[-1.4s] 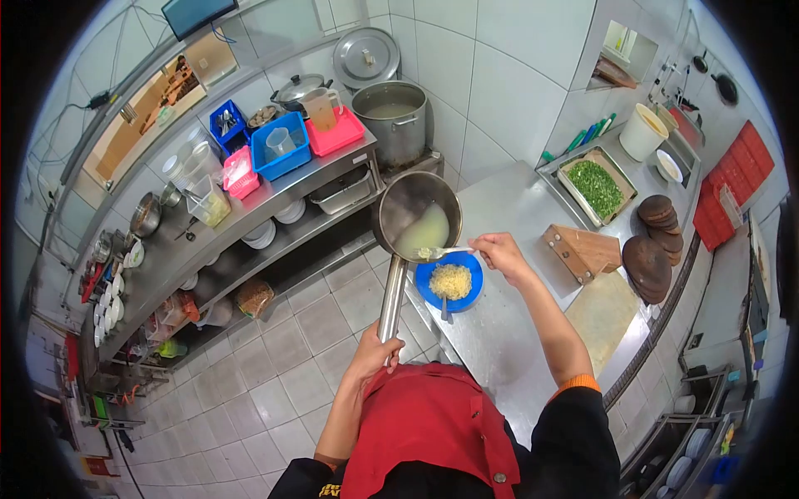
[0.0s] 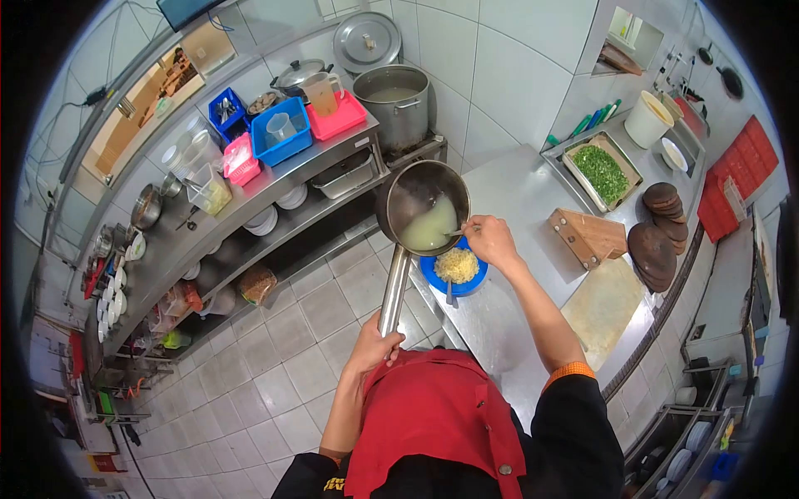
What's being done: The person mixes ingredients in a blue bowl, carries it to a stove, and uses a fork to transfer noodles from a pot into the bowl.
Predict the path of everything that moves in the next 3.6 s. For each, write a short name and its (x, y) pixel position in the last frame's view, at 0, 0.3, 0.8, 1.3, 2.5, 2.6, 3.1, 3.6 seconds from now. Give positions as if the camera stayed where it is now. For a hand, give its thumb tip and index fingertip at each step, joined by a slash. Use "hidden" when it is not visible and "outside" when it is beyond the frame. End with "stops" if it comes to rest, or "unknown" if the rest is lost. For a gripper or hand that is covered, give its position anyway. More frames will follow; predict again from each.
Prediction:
steel saucepan with long handle: (424, 212) (424, 209) (419, 209) (411, 209) (430, 209) (429, 209) (420, 207) (406, 203)
metal fork: (456, 233) (448, 238) (443, 238) (492, 251) (456, 232) (447, 233) (450, 227) (494, 251)
right hand: (467, 225)/(468, 227) (462, 231)/(464, 235) (466, 230)/(466, 240) (508, 243)/(512, 246) (464, 226)/(466, 228) (462, 226)/(464, 228) (476, 222)/(474, 230) (505, 245)/(507, 246)

